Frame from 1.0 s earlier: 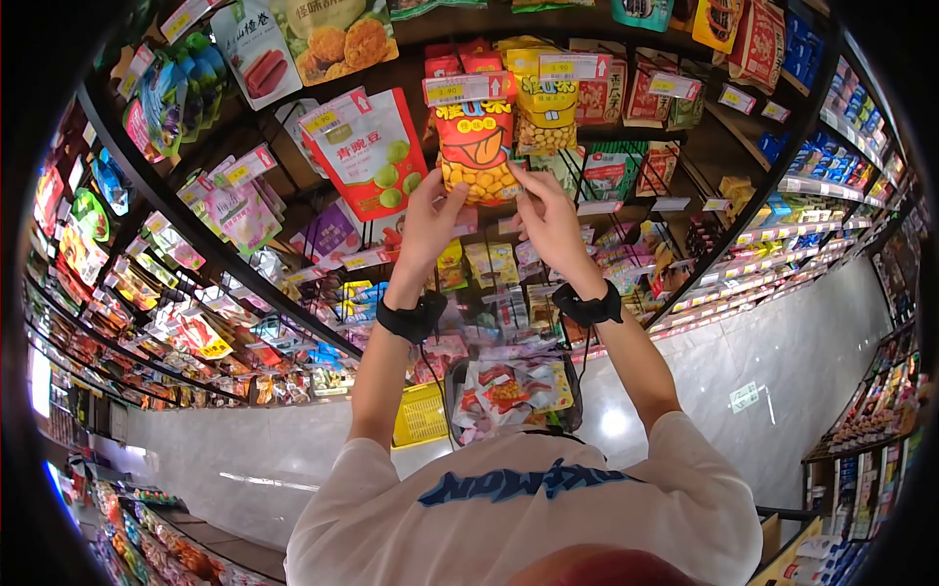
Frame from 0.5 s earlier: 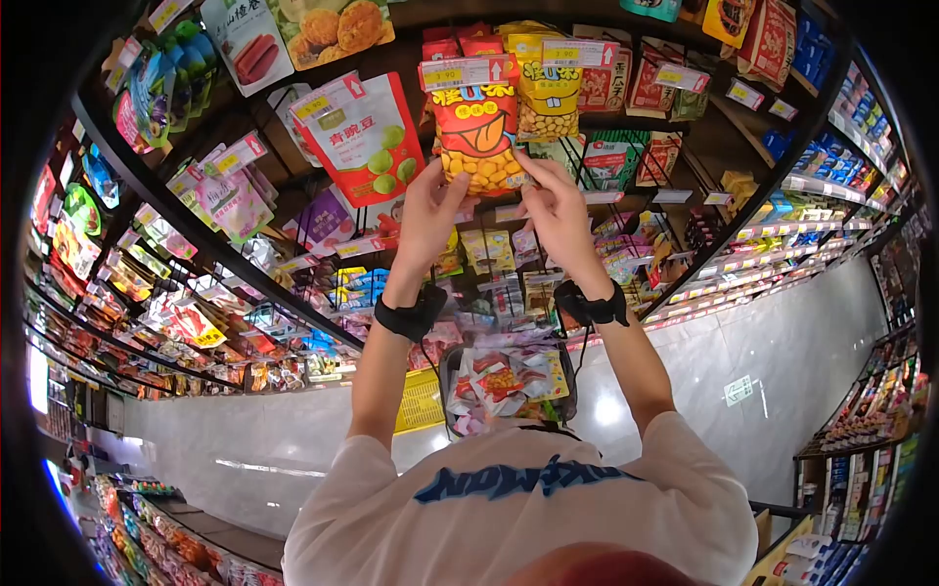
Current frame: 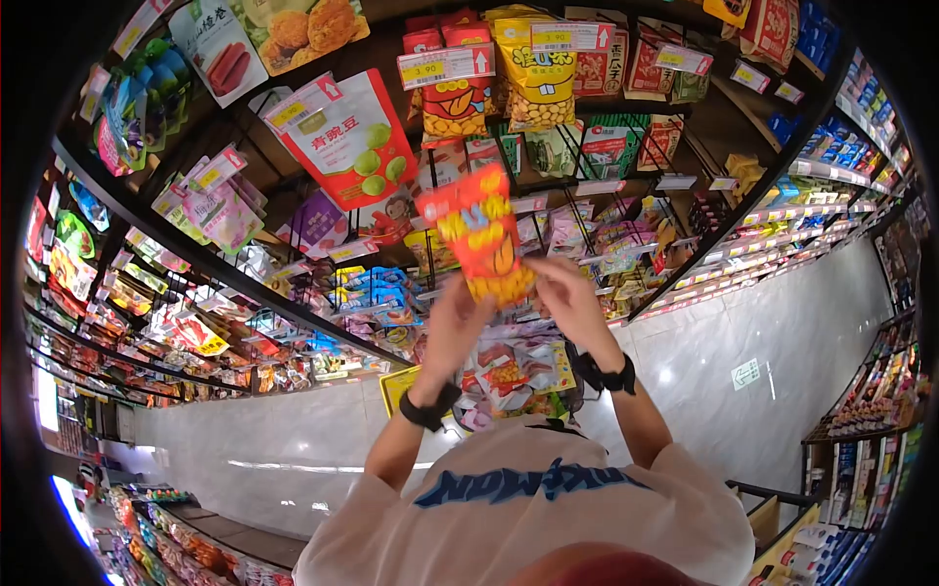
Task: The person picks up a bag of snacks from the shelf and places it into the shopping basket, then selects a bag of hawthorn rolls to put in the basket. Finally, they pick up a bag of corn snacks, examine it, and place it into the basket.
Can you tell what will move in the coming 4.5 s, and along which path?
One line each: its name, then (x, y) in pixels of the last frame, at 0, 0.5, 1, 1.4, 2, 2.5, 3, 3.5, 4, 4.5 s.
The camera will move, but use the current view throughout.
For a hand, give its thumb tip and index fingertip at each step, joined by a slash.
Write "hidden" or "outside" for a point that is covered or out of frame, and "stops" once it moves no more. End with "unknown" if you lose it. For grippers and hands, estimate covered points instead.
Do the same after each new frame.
red snack bag with cartoon face: (477, 234) (504, 369) (515, 358) (521, 359) (531, 359) (532, 368) stops
red snack bag with cartoon face: (455, 100) (455, 100) (455, 100) (455, 100) (455, 100) (455, 100) (455, 100) (451, 100) (460, 104) (465, 127)
left hand: (492, 299)/(483, 274) (509, 405)/(512, 396) (522, 382)/(519, 375) (526, 365)/(524, 356) (495, 371)/(496, 379) (453, 358)/(465, 362) (454, 133)/(442, 119) (452, 103)/(444, 96) (460, 110)/(452, 101) (470, 152)/(460, 134)
right hand: (542, 281)/(528, 264) (533, 401)/(531, 389) (538, 373)/(534, 357) (541, 364)/(534, 349) (556, 370)/(553, 356) (552, 348)/(549, 344) (505, 120)/(497, 106) (475, 100)/(487, 75) (481, 110)/(493, 75) (493, 151)/(503, 110)

